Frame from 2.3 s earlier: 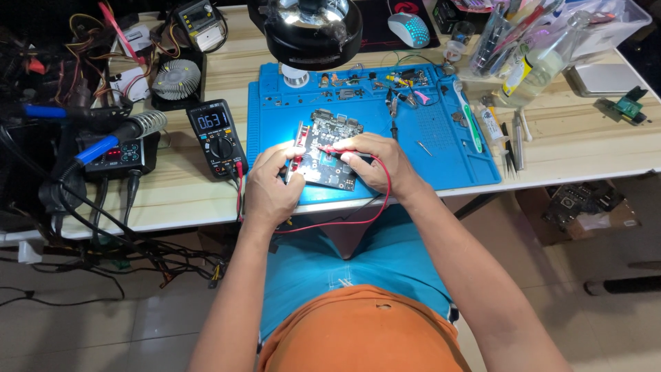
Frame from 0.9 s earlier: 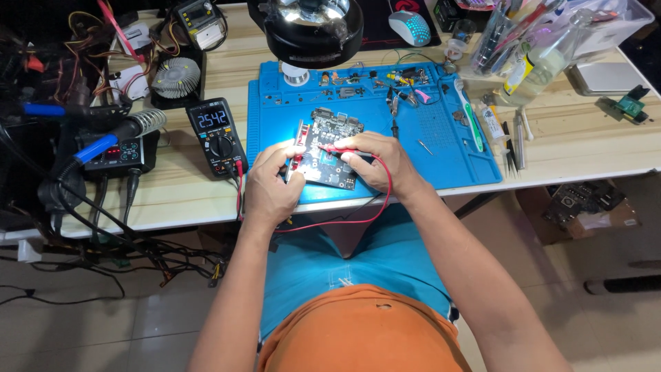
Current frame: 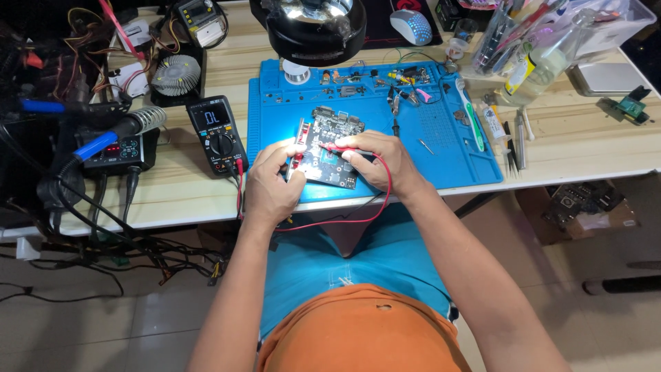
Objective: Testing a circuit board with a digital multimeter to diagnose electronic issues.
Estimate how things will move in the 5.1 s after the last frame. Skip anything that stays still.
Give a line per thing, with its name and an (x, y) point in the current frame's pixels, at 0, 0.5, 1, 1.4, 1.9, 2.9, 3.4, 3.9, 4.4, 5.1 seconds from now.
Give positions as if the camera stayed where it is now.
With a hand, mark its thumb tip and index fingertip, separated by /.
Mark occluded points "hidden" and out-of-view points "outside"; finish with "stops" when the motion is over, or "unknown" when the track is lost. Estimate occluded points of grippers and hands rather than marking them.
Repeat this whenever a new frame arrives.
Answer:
black circuit board with riser: (327, 148) (327, 148) (327, 149) (327, 149) (327, 149) (329, 148) (331, 147) (327, 139) (306, 121) (326, 138)
red multimeter probe: (350, 151) (350, 151) (349, 151) (349, 151) (349, 151) (374, 122) (398, 112) (404, 111) (386, 114) (395, 102)
left hand: (295, 171)/(304, 150) (294, 172)/(303, 150) (294, 172)/(303, 150) (295, 172)/(304, 150) (295, 172)/(304, 150) (295, 172)/(303, 150) (297, 178)/(301, 150) (287, 169)/(293, 145) (281, 161)/(287, 147) (296, 172)/(309, 167)
right hand: (344, 154)/(342, 148) (344, 154)/(340, 149) (344, 154)/(339, 149) (344, 154)/(339, 150) (344, 153)/(340, 148) (369, 128)/(360, 115) (393, 112)/(387, 101) (398, 115)/(392, 102) (373, 129)/(373, 112) (369, 134)/(381, 105)

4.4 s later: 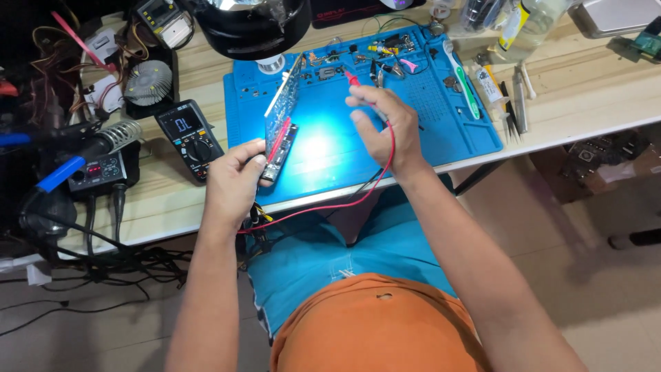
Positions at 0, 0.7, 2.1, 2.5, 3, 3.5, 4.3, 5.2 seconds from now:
black circuit board with riser: (283, 112) (304, 128) (305, 129) (305, 132) (294, 127) (293, 127) (285, 124) (285, 123)
red multimeter probe: (362, 93) (369, 78) (345, 94) (346, 93) (347, 93) (344, 98) (352, 115) (348, 116)
left hand: (262, 158)/(267, 142) (281, 167)/(294, 159) (286, 177)/(274, 155) (288, 177)/(280, 164) (282, 173)/(275, 162) stops
right hand: (351, 112)/(348, 93) (346, 118)/(354, 84) (336, 125)/(332, 95) (337, 130)/(334, 93) (338, 128)/(335, 94) (346, 112)/(332, 95) (355, 108)/(345, 111) (343, 111)/(338, 114)

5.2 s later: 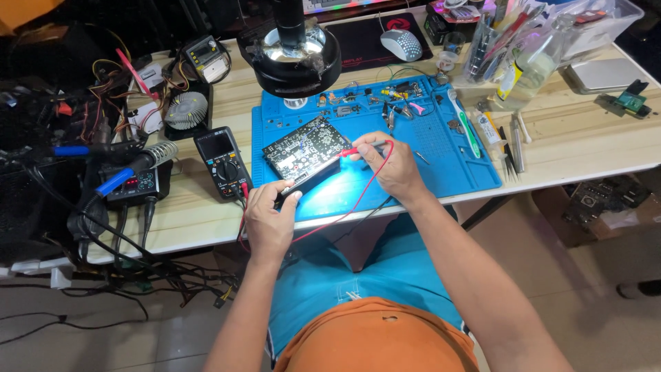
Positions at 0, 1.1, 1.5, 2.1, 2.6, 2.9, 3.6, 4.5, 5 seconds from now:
red multimeter probe: (362, 149) (348, 143) (347, 142) (347, 144) (346, 142) (344, 146) stops
right hand: (358, 145)/(353, 147) (348, 134)/(350, 130) (346, 134)/(348, 131) (345, 135)/(348, 133) (347, 135)/(347, 132) (344, 139)/(344, 135) (343, 140)/(342, 137) stops

